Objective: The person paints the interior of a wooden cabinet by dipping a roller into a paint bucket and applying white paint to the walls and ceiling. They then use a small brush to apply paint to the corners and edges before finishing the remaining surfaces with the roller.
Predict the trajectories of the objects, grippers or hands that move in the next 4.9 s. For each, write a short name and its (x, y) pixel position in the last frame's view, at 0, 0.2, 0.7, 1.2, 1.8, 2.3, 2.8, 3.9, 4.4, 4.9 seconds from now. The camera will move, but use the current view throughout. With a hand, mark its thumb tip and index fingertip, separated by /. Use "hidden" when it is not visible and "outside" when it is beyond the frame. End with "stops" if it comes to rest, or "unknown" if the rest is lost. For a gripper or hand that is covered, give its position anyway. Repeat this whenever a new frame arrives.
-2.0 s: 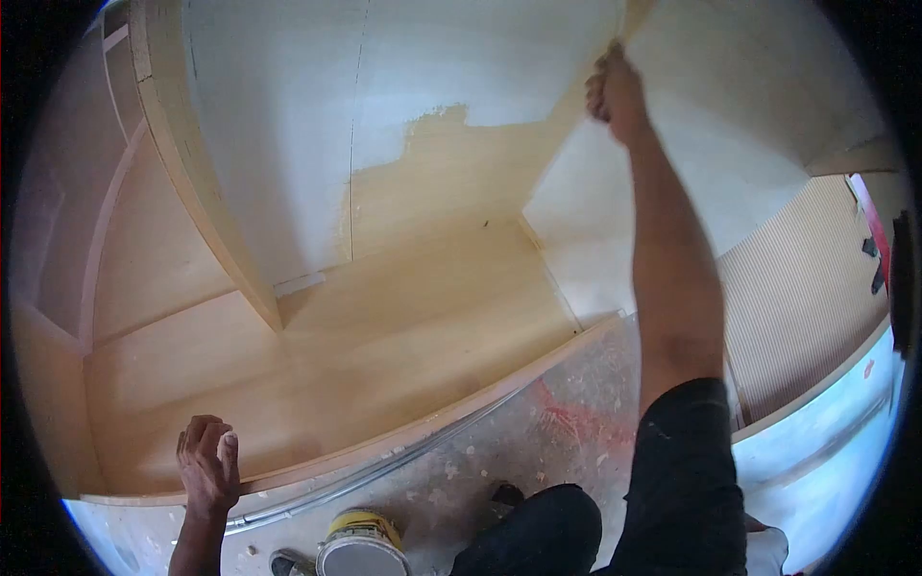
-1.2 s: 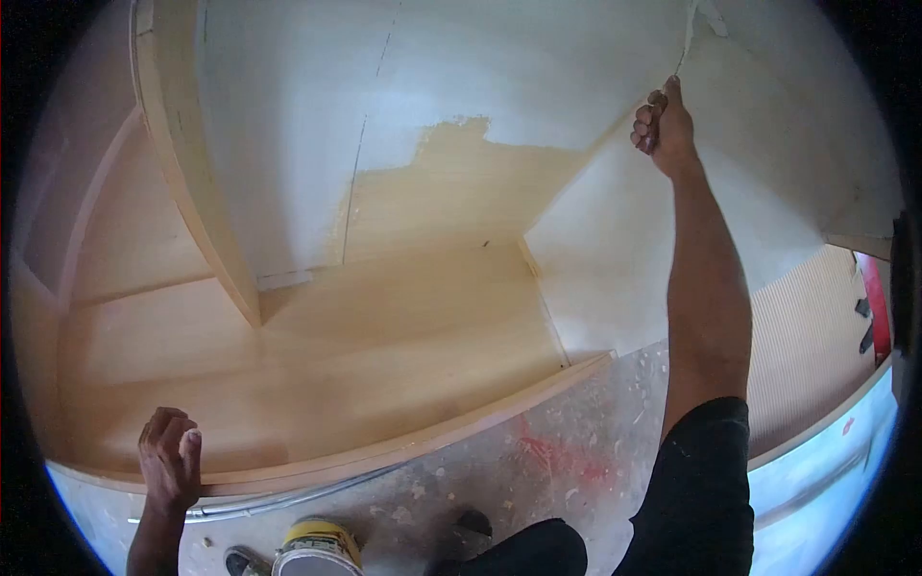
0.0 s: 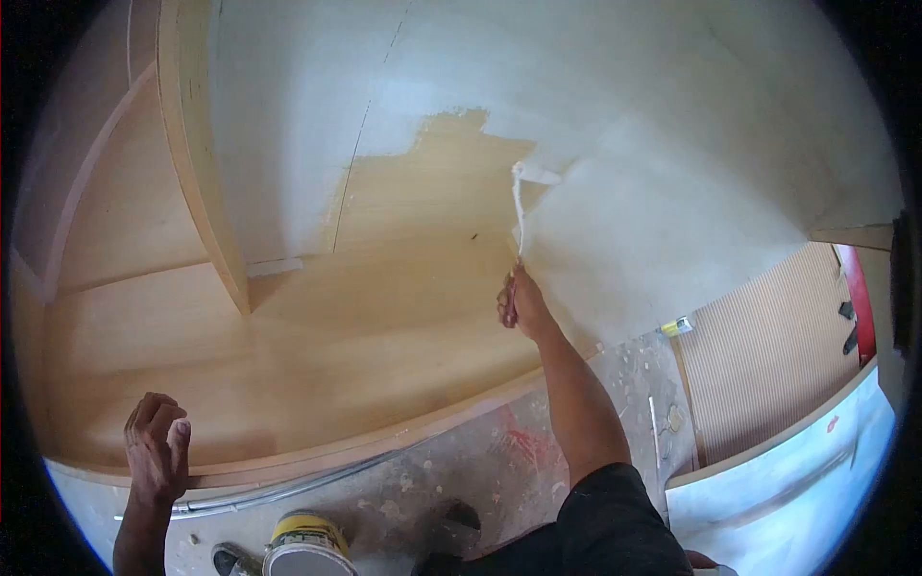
small paint roller with red and yellow handle: (520, 219) (545, 233) (492, 220) (261, 218) (305, 204) (543, 181) (537, 190) (510, 215) (355, 213) (259, 221)
left hand: (186, 423)/(177, 420) (180, 426)/(174, 418) (168, 443)/(159, 433) (166, 440)/(162, 442) (171, 434)/(169, 439) (178, 436)/(171, 441) (180, 438)/(177, 443) (181, 435)/(176, 438) (178, 436)/(171, 438) (173, 435)/(166, 435)
right hand: (521, 260)/(510, 282) (567, 295)/(568, 295) (515, 303)/(510, 307) (241, 294)/(219, 297) (250, 268)/(286, 239) (497, 190)/(483, 197) (506, 197)/(497, 194) (482, 224)/(466, 227) (286, 256)/(306, 239) (199, 287)/(208, 268)

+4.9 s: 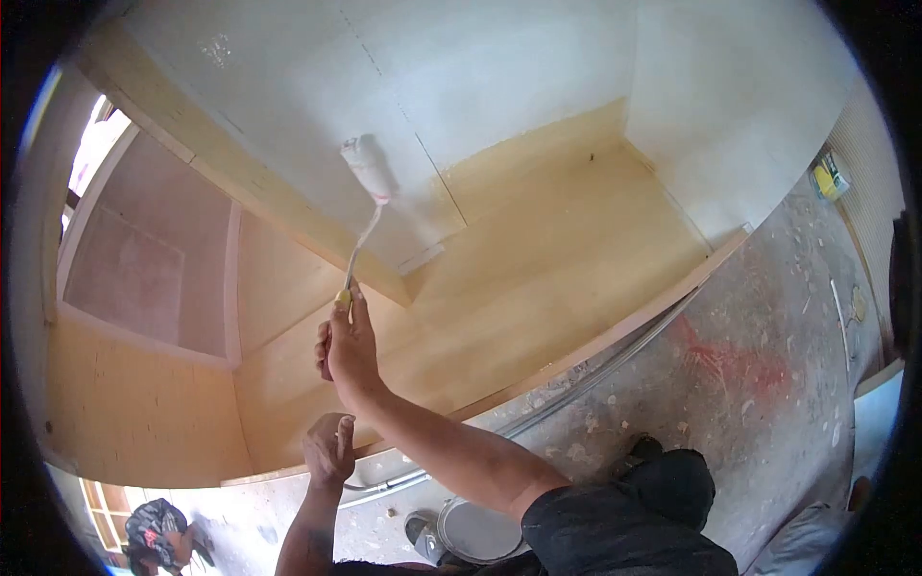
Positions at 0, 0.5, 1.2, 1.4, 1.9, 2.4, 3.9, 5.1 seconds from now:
small paint roller with red and yellow handle: (366, 235) (523, 140) (281, 299) (254, 363) (466, 493) (467, 513) (470, 490) (484, 480)
open yellow bucket of white paint: (480, 528) (480, 528) (480, 528) (480, 528) (480, 528) (484, 523) (484, 506) (487, 496)
left hand: (347, 417)/(347, 422) (349, 417)/(351, 424) (339, 418)/(350, 427) (339, 418)/(349, 425) (343, 434)/(342, 432) (453, 514)/(442, 496) (462, 482)/(440, 488) (465, 472)/(441, 484)
right hand: (336, 300)/(343, 285) (488, 171)/(463, 188) (346, 396)/(351, 379) (346, 423)/(351, 392) (545, 493)/(511, 473) (504, 523)/(486, 505) (515, 498)/(498, 480) (529, 479)/(518, 470)

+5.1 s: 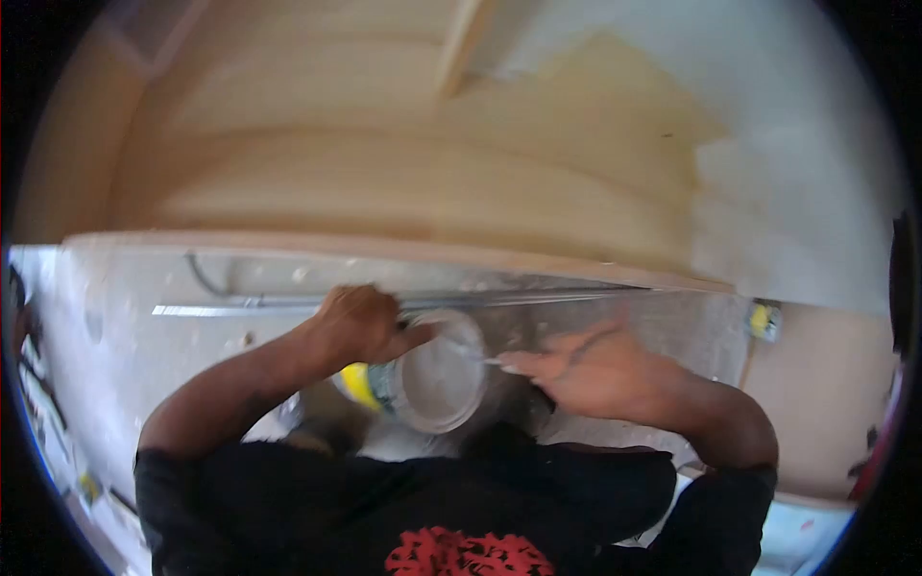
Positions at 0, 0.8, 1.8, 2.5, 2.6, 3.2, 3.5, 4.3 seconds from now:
small paint roller with red and yellow handle: (478, 356) (513, 347) (619, 353) (690, 138) (654, 116) (666, 141) (560, 85) (677, 140)
open yellow bucket of white paint: (422, 372) (412, 362) (406, 364) (393, 377) (389, 377) (378, 379) stops
left hand: (435, 332)/(376, 334) (424, 309)/(368, 326) (408, 320)/(356, 325) (391, 342)/(343, 342) (385, 341)/(339, 343) (373, 347)/(334, 342) stops
right hand: (556, 376)/(528, 359) (616, 385)/(593, 353) (682, 361)/(661, 351) (711, 201)/(718, 195) (682, 174)/(689, 164) (678, 199)/(682, 189) (597, 139)/(601, 124) (652, 163)/(653, 175)

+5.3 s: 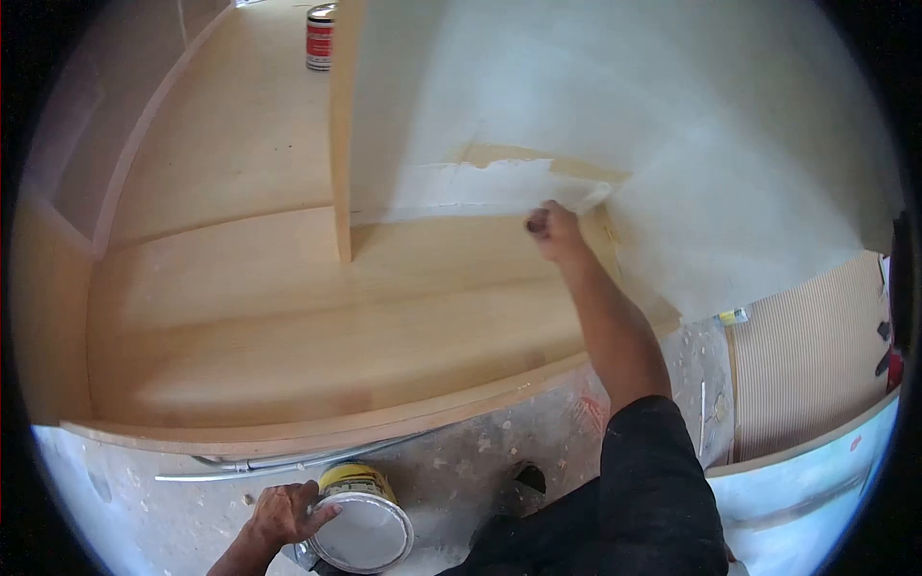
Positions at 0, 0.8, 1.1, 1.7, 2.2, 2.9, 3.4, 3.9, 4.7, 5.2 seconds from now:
small paint roller with red and yellow handle: (576, 206) (604, 196) (536, 198) (492, 202) (617, 180) (549, 190) (445, 166) (561, 191) (606, 216) (438, 261)
left hand: (340, 513)/(312, 502) (334, 512)/(306, 503) (337, 512)/(308, 504) (336, 513)/(307, 506) (334, 514)/(305, 508) (334, 515)/(306, 506) (335, 515)/(305, 506) (334, 518)/(304, 505) (309, 512)/(296, 506) (157, 402)/(158, 395)
right hand: (538, 208)/(540, 216) (582, 188)/(591, 198) (505, 212)/(512, 223) (431, 240)/(440, 247) (584, 171)/(597, 182) (595, 264)/(598, 267) (503, 208)/(528, 204) (599, 240)/(610, 229) (631, 257)/(645, 258) (507, 261)/(506, 241)

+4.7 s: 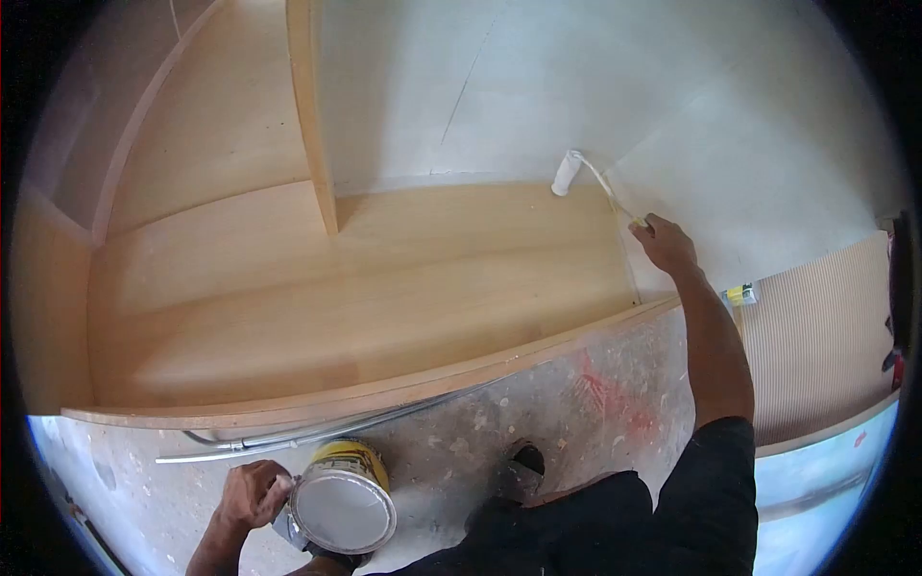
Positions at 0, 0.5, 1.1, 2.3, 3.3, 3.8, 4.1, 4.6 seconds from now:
small paint roller with red and yellow handle: (604, 184) (426, 229) (531, 216) (583, 200) (615, 191) (611, 201) (626, 216) (638, 220)
left hand: (293, 486)/(284, 482) (144, 373)/(147, 369) (153, 363)/(153, 371) (152, 358)/(149, 368) (154, 370)/(149, 369) stops
right hand: (630, 227)/(645, 229) (497, 228)/(497, 208) (578, 193)/(585, 190) (624, 179)/(634, 176) (633, 159)/(641, 156) (632, 180)/(637, 183) (661, 236)/(676, 246) (638, 257)/(641, 264)

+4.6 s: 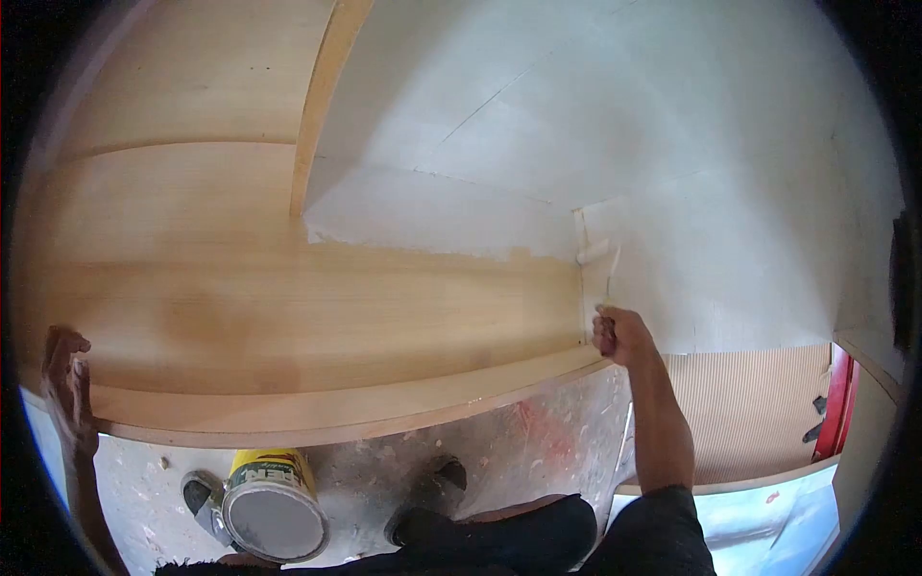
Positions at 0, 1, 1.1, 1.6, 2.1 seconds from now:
small paint roller with red and yellow handle: (611, 274) (562, 290) (569, 296) (360, 258) (551, 286)
left hand: (80, 358)/(77, 349) (79, 361)/(77, 357) (82, 363)/(79, 361) (86, 356)/(80, 356) (117, 502)/(87, 446)
right hand: (601, 308)/(603, 316) (616, 313)/(620, 298) (622, 303)/(627, 301) (437, 251)/(446, 243) (617, 294)/(632, 282)

